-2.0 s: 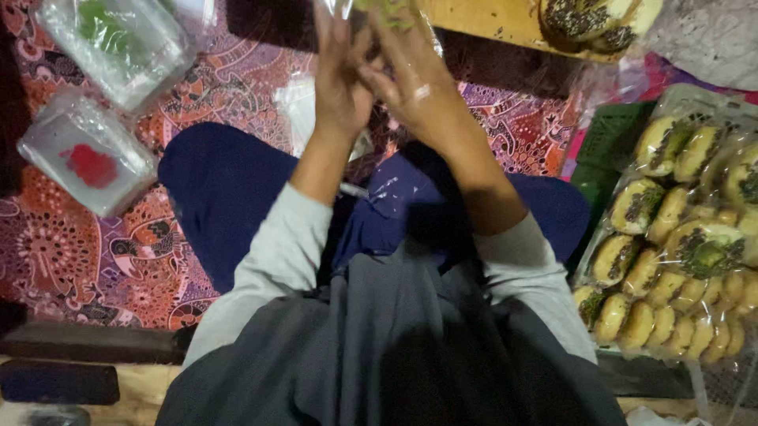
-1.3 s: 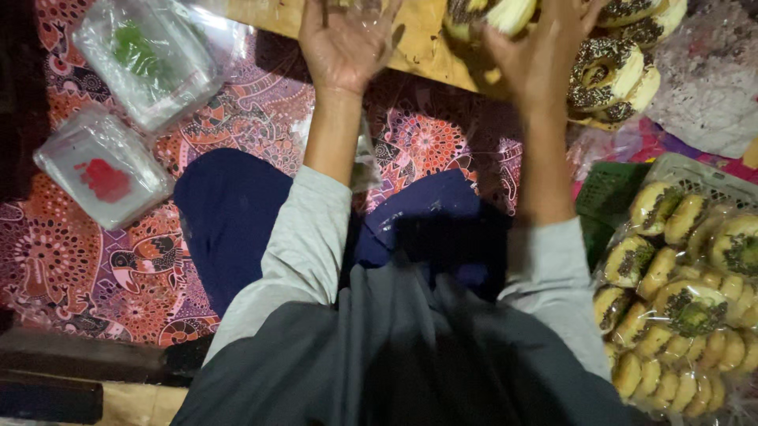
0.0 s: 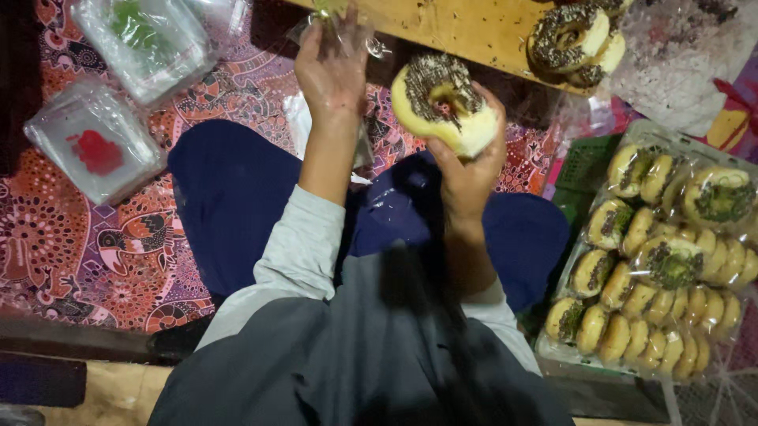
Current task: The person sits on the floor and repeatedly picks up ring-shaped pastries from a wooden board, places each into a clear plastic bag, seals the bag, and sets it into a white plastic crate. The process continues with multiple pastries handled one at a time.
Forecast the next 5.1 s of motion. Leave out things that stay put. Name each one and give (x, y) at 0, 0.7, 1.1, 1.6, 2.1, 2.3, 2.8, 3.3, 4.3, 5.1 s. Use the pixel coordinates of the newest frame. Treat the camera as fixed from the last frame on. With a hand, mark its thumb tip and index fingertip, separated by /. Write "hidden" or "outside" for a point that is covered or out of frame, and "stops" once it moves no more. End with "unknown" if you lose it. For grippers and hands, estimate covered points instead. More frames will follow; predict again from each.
ring pastry with chocolate sprinkles: (443, 104) (337, 93) (235, 235) (228, 249) (235, 220) (239, 235) (226, 210) (390, 149) (396, 145) (396, 145)
clear plastic bag with green logo: (338, 33) (338, 97) (233, 229) (224, 243) (233, 220) (237, 231) (226, 213) (390, 150) (397, 147) (397, 147)
clear plastic bag with green logo: hidden hidden hidden hidden hidden hidden hidden (313, 149) (344, 89) (377, 26)
left hand: (318, 32)/(326, 18) (371, 164)/(368, 150) (192, 215)/(201, 204) (196, 218)/(198, 210) (174, 227)/(153, 217) (167, 209)/(203, 200) (182, 226)/(187, 240) (311, 141)/(304, 123) (333, 79)/(319, 59) (338, 4)/outside
right hand: (420, 133)/(472, 84) (346, 128)/(373, 74) (239, 227)/(241, 208) (196, 217)/(164, 200) (249, 221)/(244, 192) (248, 198)/(228, 197) (258, 196)/(277, 205) (396, 137)/(406, 126) (370, 105)/(375, 81) (500, 23)/outside

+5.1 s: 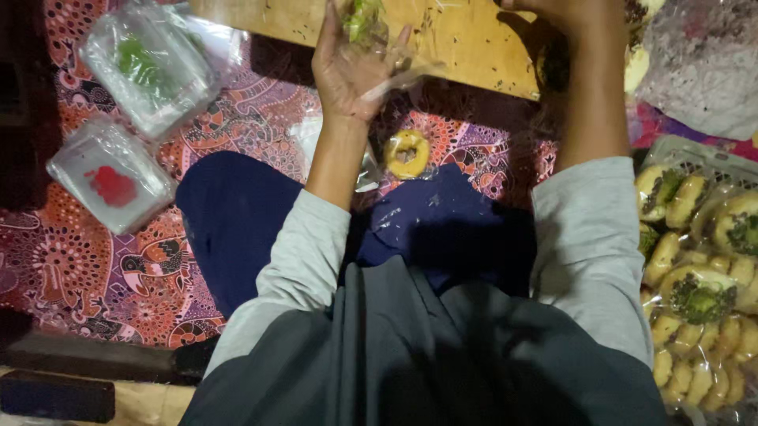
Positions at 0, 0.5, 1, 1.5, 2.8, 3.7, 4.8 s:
ring pastry with chocolate sprinkles: hidden (396, 63) (389, 63) (263, 191) hidden (257, 255) (341, 168)
clear plastic bag with green logo: (377, 41) (384, 57) (389, 75) (269, 198) (226, 232) (257, 249) (342, 169)
left hand: (332, 22)/outside (314, 25)/(348, 5) (405, 142)/(367, 111) (264, 233)/(265, 227) (202, 255)/(207, 243) (213, 256)/(210, 238) (287, 187)/(275, 187)
right hand: (515, 28)/outside (395, 108)/(437, 49) (388, 98)/(425, 43) (275, 222)/(279, 178) (230, 232)/(201, 211) (283, 221)/(276, 218) (348, 163)/(352, 155)

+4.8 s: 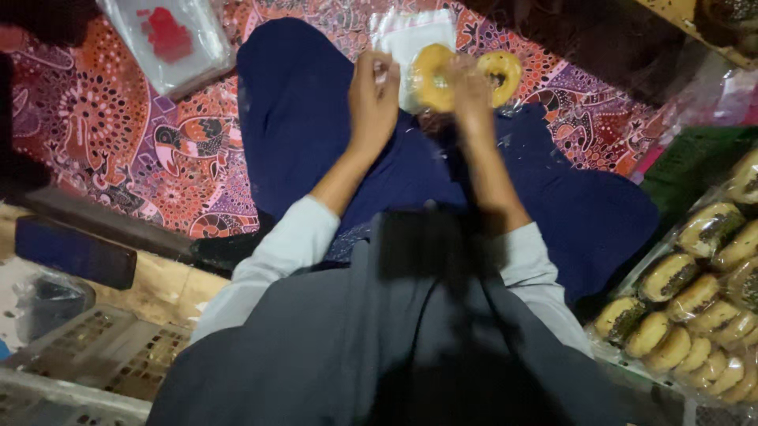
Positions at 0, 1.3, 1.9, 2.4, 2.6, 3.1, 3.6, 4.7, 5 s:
ring pastry with chocolate sprinkles: (436, 78) hidden hidden (514, 72) stops
ring pastry with chocolate sprinkles: (732, 12) (732, 12) (733, 19) (733, 26) (710, 67) (646, 1) (500, 42) (387, 110) (368, 130)
clear plastic bag with green logo: (436, 80) hidden hidden (514, 73) stops
clear plastic bag with green logo: hidden (484, 30) (603, 26) outside outside (641, 9) (509, 47) (389, 108) (369, 124)
left hand: (391, 75)/(378, 72) outside outside outside outside (642, 47)/outside (503, 126)/(518, 96) (372, 116)/(376, 102) (319, 83)/(352, 84)
right hand: (455, 70)/(458, 63) (524, 14)/outside (562, 68)/(589, 35) (714, 42)/outside (666, 98)/outside (621, 41)/outside (502, 82)/(534, 18) (409, 139)/(412, 93) (405, 103)/(380, 97)

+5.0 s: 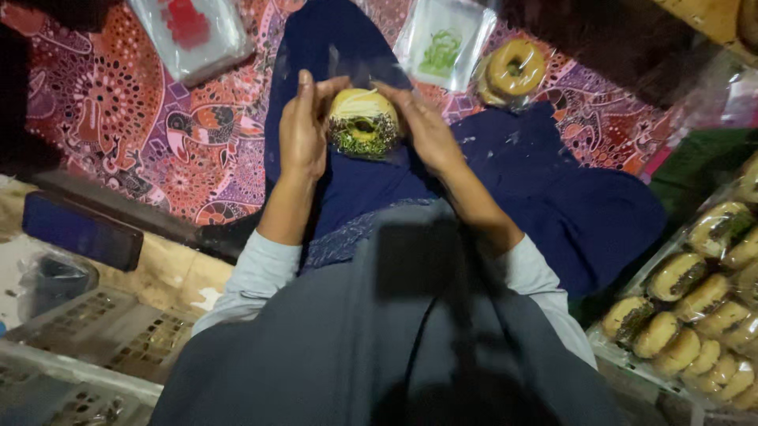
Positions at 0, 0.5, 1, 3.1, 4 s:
ring pastry with chocolate sprinkles: (507, 79) (507, 79) (507, 79) (527, 77) hidden
ring pastry with chocolate sprinkles: (362, 123) (354, 92) (478, 94) hidden hidden
clear plastic bag with green logo: (507, 83) (507, 83) (507, 83) (529, 78) hidden
clear plastic bag with green logo: (362, 116) (351, 95) (473, 97) hidden hidden
left hand: (311, 73)/(345, 75) (316, 98)/(315, 120) (449, 99)/(448, 97) (549, 87)/(573, 38) (552, 139)/(540, 140)
right hand: (399, 94)/(374, 89) (385, 85)/(397, 108) (499, 85)/(490, 83) outside outside

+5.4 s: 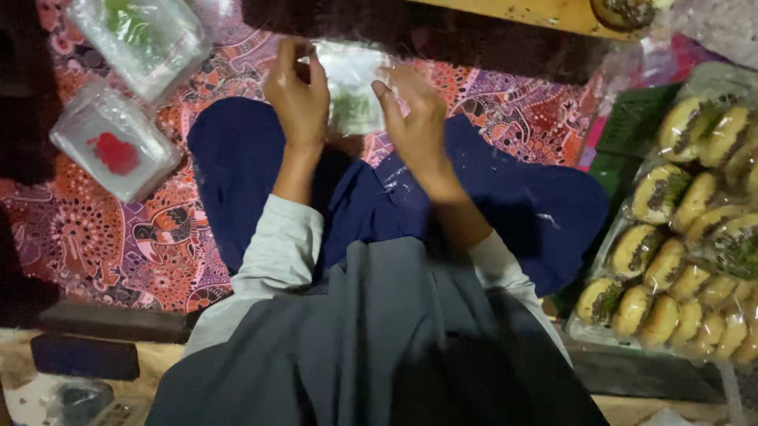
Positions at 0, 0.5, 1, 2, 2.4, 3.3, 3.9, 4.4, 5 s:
ring pastry with chocolate sprinkles: hidden hidden outside (385, 25) (244, 192) (214, 238) (216, 200) (232, 232) (321, 172)
clear plastic bag with green logo: (351, 89) (456, 29) outside (387, 41) (251, 193) (214, 231) (225, 208) (227, 224) (322, 174)
left hand: (312, 58)/(308, 48) outside outside (409, 107)/(405, 90) (228, 214)/(234, 202) (204, 222)/(204, 206) (217, 228)/(215, 211) (201, 206)/(211, 202) (294, 182)/(289, 187)
right hand: (377, 87)/(379, 68) (429, 70)/(423, 53) outside (389, 64)/outside (279, 195)/(278, 161) (248, 198)/(224, 182) (286, 217)/(272, 171) (249, 188)/(245, 184) (347, 147)/(353, 132)

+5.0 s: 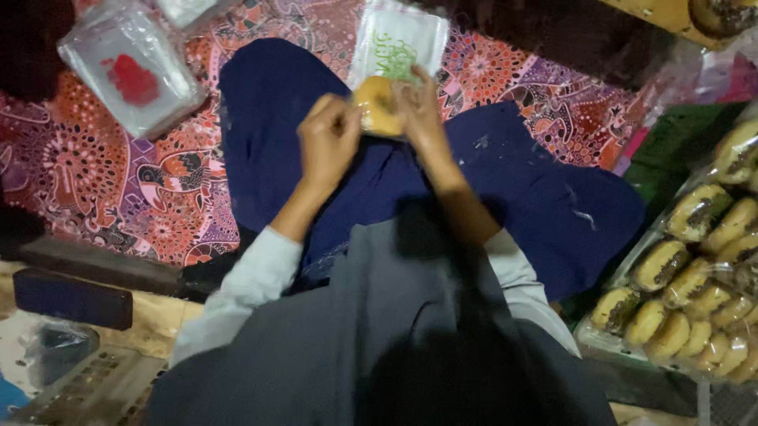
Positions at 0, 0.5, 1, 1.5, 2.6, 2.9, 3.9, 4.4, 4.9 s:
ring pastry with chocolate sprinkles: (381, 106) (468, 93) (474, 87) (479, 81) stops
ring pastry with chocolate sprinkles: (725, 12) (725, 12) (725, 12) (725, 12) (591, 13) outside (401, 66) (317, 160) (324, 129)
clear plastic bag with green logo: (381, 109) (468, 94) (474, 89) (479, 84) stops
clear plastic bag with green logo: hidden (401, 52) (459, 49) (612, 16) outside outside (408, 76) (314, 153) (323, 128)
left hand: (354, 111)/(347, 115) (427, 30)/(433, 18) (455, 2)/outside (586, 67)/(599, 30) outside outside (416, 111)/(422, 98) (292, 121)/(297, 112) (300, 139)/(300, 124)
right hand: (405, 88)/(413, 74) (478, 71)/(491, 55) (493, 26)/(490, 16) (573, 34)/outside (580, 65)/(669, 4) (572, 24)/outside (424, 97)/(421, 63) (306, 137)/(295, 119) (356, 155)/(346, 102)

